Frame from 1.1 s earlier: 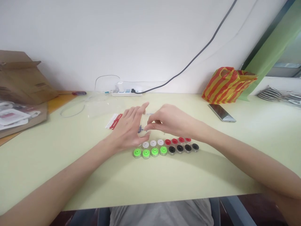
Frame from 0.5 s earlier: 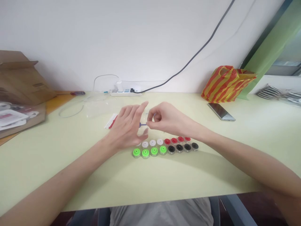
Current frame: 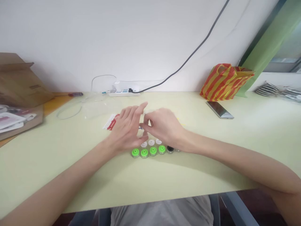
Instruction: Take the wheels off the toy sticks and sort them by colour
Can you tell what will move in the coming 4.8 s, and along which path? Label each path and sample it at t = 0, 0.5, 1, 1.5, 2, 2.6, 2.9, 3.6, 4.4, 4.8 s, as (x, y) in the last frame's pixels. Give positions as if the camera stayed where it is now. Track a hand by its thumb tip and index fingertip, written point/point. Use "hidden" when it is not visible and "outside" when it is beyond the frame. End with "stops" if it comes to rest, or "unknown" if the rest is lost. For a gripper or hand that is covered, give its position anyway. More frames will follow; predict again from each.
clear plastic bag with blue toy sticks: (142, 127) (140, 123) (138, 113) (146, 117) (135, 109) (140, 116) (142, 118) (146, 128) (148, 128) (146, 131)
blue toy stick with round disc: hidden hidden hidden (153, 114) (153, 114) (152, 115) (150, 97) (155, 104) (166, 96) (148, 114)
left hand: (143, 130)/(149, 104) (141, 126)/(143, 100) (142, 120)/(131, 86) (151, 127)/(152, 123) (140, 118)/(140, 116) (142, 126)/(144, 122) (143, 127)/(146, 125) (144, 135)/(146, 130) (144, 136)/(146, 129) (144, 138)/(147, 130)
right hand: (143, 122)/(149, 129) (147, 117)/(144, 113) (138, 88)/(142, 93) (133, 87)/(138, 88) (160, 105)/(157, 106) (154, 114)/(154, 115) (153, 99)/(156, 101) (160, 102)/(169, 106) (168, 93)/(171, 98) (160, 107)/(156, 112)

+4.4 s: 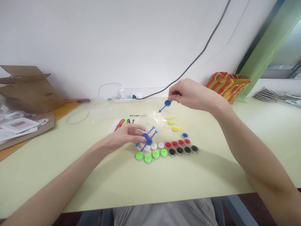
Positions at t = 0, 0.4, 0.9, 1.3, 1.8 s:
clear plastic bag with blue toy sticks: (150, 132) (149, 134) (149, 137) stops
blue toy stick with round disc: (167, 103) (151, 119) (142, 128) (140, 131) (138, 136)
left hand: (147, 140)/(149, 133) (147, 141)/(150, 134) (147, 145)/(152, 139) stops
right hand: (169, 99)/(172, 105) (161, 112)/(158, 117) (151, 123)/(148, 122) (149, 122)/(149, 120) (149, 125)/(151, 130)

